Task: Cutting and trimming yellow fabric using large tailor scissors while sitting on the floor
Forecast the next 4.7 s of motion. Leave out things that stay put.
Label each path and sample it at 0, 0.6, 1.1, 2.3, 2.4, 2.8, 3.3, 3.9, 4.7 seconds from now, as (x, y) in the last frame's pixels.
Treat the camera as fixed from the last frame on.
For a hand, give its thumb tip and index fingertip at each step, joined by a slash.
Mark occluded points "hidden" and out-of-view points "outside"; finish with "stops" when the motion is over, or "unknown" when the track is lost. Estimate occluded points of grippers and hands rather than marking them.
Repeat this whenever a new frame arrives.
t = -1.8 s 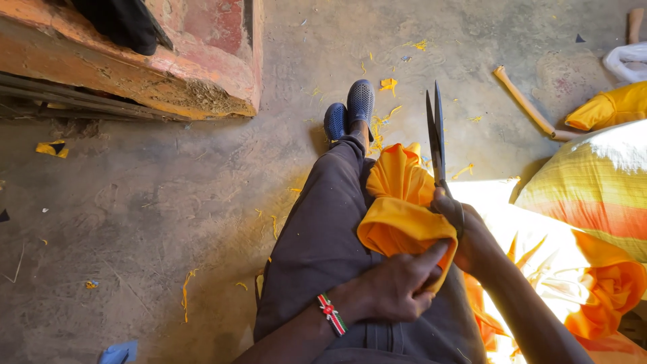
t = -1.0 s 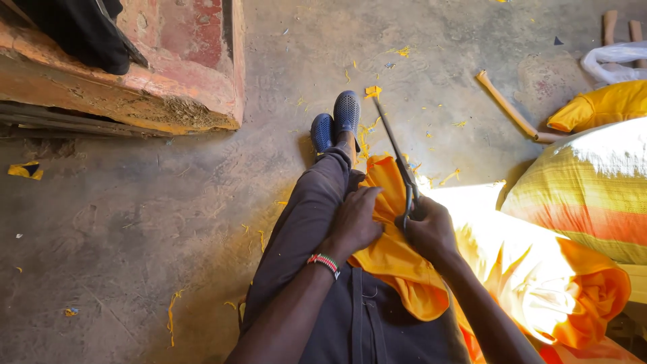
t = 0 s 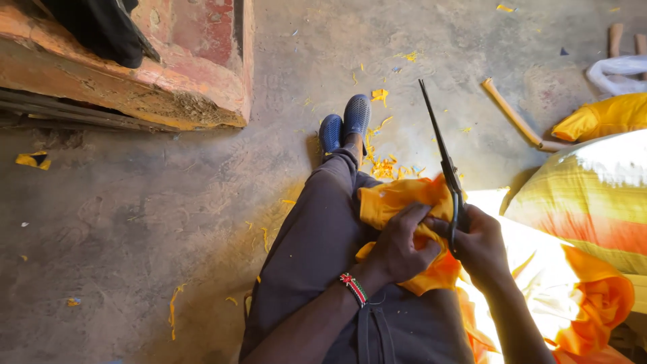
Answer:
large tailor scissors: (449, 170) (531, 155) (462, 160) (450, 172) (461, 173) (435, 180) (385, 193) (378, 193) (409, 226)
yellow garment with blue cuff stripes: (409, 222) (443, 229) (421, 215) (412, 208) (411, 208) (396, 213) (371, 216) (372, 214) (381, 219)
left hand: (433, 240)/(433, 223) (395, 184)/(401, 176) (367, 164)/(371, 152) (417, 185)/(406, 210) (404, 179)/(400, 196) (371, 182)/(372, 166) (300, 207)/(299, 192) (317, 223)/(323, 214) (301, 222)/(306, 217)
right hand: (431, 223)/(442, 225) (510, 219)/(511, 205) (462, 221)/(471, 209) (414, 214)/(432, 215) (420, 210)/(441, 212) (403, 220)/(426, 223) (390, 228)/(410, 218) (388, 232)/(407, 219) (439, 271)/(466, 259)

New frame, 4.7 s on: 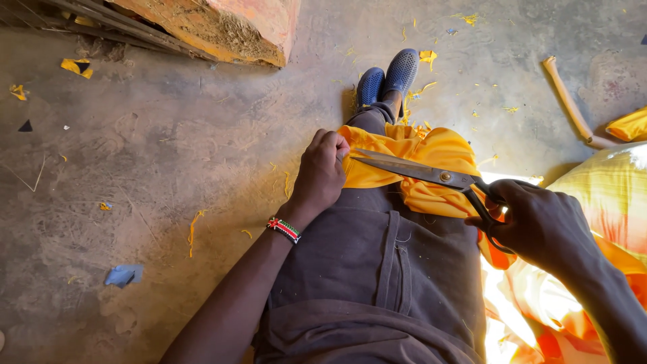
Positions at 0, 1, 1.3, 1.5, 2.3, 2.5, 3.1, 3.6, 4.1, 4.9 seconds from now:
large tailor scissors: (445, 177) (444, 168) (464, 166) (465, 163) (447, 189) (447, 187) (455, 190) (451, 192) (438, 189) (426, 182)
left hand: (337, 156)/(343, 150) (324, 143)/(328, 143) (300, 153)/(288, 171) (359, 134)/(353, 137) (354, 177)/(346, 145) (363, 174)/(365, 148) (370, 157)/(367, 161) (364, 151)/(361, 151) (368, 155)/(364, 154) (363, 154)/(361, 150)
right hand: (468, 223)/(498, 216) (468, 214)/(501, 216) (481, 219)/(519, 218) (479, 217)/(514, 219) (462, 235)/(492, 235) (462, 236)/(491, 238) (468, 240)/(499, 241) (470, 244)/(502, 239) (479, 246)/(484, 225) (456, 226)/(474, 212)

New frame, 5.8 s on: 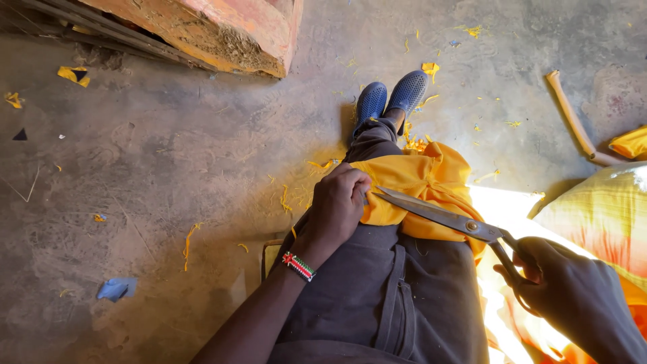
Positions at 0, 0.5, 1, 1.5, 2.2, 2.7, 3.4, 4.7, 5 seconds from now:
large tailor scissors: (470, 225) (451, 215) (479, 223) (476, 222) (456, 217) (451, 213) (443, 185) (427, 134) (421, 136)
yellow garment with blue cuff stripes: (420, 187) (417, 185) (425, 188) (426, 188) (423, 189) (424, 188) (408, 194) (423, 190) (435, 188)
left hand: (363, 187)/(364, 188) (339, 183)/(345, 180) (368, 187)/(379, 175) (371, 185)/(377, 171) (363, 174)/(362, 177) (361, 175)/(362, 177) (319, 166)/(320, 170) (383, 183)/(388, 171) (382, 192)/(379, 182)
right hand: (504, 274)/(525, 274) (488, 256)/(504, 263) (508, 279)/(534, 276) (503, 278)/(529, 276) (491, 260)/(510, 261) (494, 253)/(507, 248) (444, 247)/(476, 251) (404, 182)/(417, 180) (402, 183)/(415, 183)

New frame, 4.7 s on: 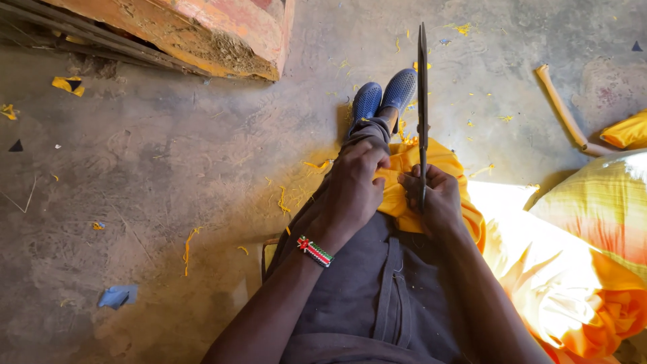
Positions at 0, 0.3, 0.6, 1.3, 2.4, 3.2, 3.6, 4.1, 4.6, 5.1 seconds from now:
large tailor scissors: (423, 131) (417, 133) (414, 132) (406, 139) (444, 164) (405, 134) (418, 134) (427, 136) (422, 138) (422, 142)
yellow garment with blue cuff stripes: (420, 187) (431, 185) (431, 187) (415, 186) (419, 188) (432, 183) (436, 185) stops
left hand: (380, 181)/(384, 168) (379, 190)/(376, 180) (378, 183)/(375, 182) (358, 162)/(363, 168) (340, 155)/(341, 154) (373, 174)/(368, 143) (365, 172)/(374, 145) (361, 171)/(369, 156) (387, 187)/(389, 168) (336, 149)/(333, 165)
right hand: (401, 179)/(414, 177) (398, 180)/(412, 180) (393, 183)/(407, 180) (400, 194)/(418, 188) (449, 225)/(474, 235) (378, 184)/(388, 180) (377, 180)/(393, 182) (396, 177)/(407, 175) (399, 178)/(406, 178) (397, 180)/(406, 184)

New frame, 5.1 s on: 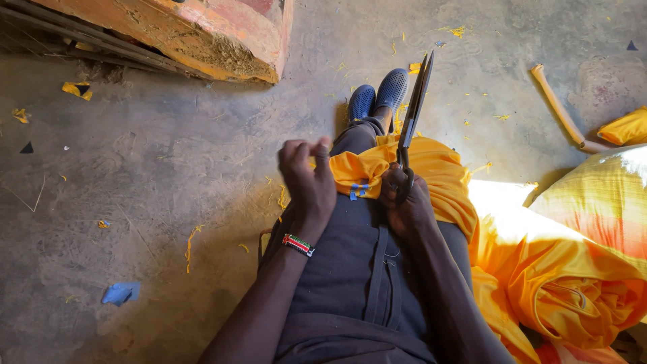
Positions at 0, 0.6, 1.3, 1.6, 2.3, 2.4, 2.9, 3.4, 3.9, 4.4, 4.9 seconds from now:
large tailor scissors: (407, 131) (399, 128) (442, 203) (447, 220) (425, 210) (424, 208) (430, 211) (429, 215) (419, 211) stops
yellow garment with blue cuff stripes: (425, 177) (425, 176) (420, 176) (413, 172) stops
left hand: (324, 140)/(323, 157) (354, 157)/(360, 162) (379, 192)/(371, 157) (377, 194)/(371, 162) (382, 202)/(376, 169) (380, 200)/(374, 164) (373, 187)/(365, 147) (374, 193)/(362, 147) (384, 202)/(369, 150) (382, 203)/(370, 149) (378, 192)/(377, 159)
right hand: (385, 170)/(394, 174) (380, 198)/(392, 187) (448, 264)/(465, 254) (456, 283)/(484, 276) (426, 282)/(454, 260) (443, 269)/(453, 259) (428, 281)/(462, 262) (430, 282)/(447, 265) (418, 284)/(442, 262) (416, 285)/(426, 252) (427, 269)/(442, 258)

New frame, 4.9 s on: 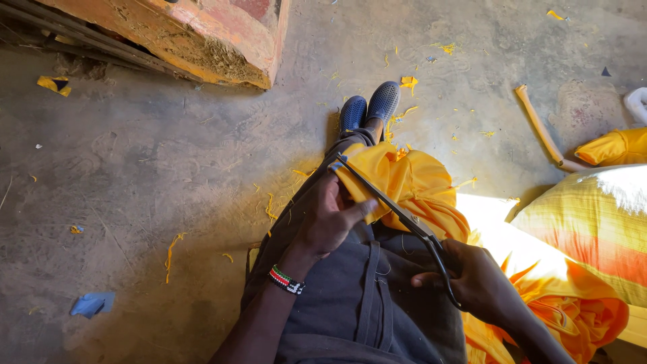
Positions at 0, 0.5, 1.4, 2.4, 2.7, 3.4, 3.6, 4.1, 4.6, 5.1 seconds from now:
large tailor scissors: (412, 222) (412, 224) (425, 228) (434, 213) (431, 213) (432, 218) (433, 220) (439, 227) (426, 213) (421, 214)
yellow garment with blue cuff stripes: (406, 187) (407, 188) (414, 191) (420, 190) (423, 191) (421, 190) stops
left hand: (372, 207)/(371, 174) (379, 213)/(365, 161) (394, 211)/(385, 168) (396, 187)/(395, 157) (404, 202)/(394, 171) (397, 198)/(385, 167) (387, 194)/(384, 159) (387, 189)/(388, 164) (386, 193)/(378, 160) (388, 196)/(380, 160)
right hand: (418, 285)/(432, 274) (413, 297)/(412, 263) (428, 293)/(428, 274) (427, 276)/(468, 273) (421, 278)/(466, 273) (426, 280)/(462, 280) (429, 282)/(467, 284) (432, 286)/(472, 290) (422, 279)/(457, 273) (420, 278)/(444, 272)

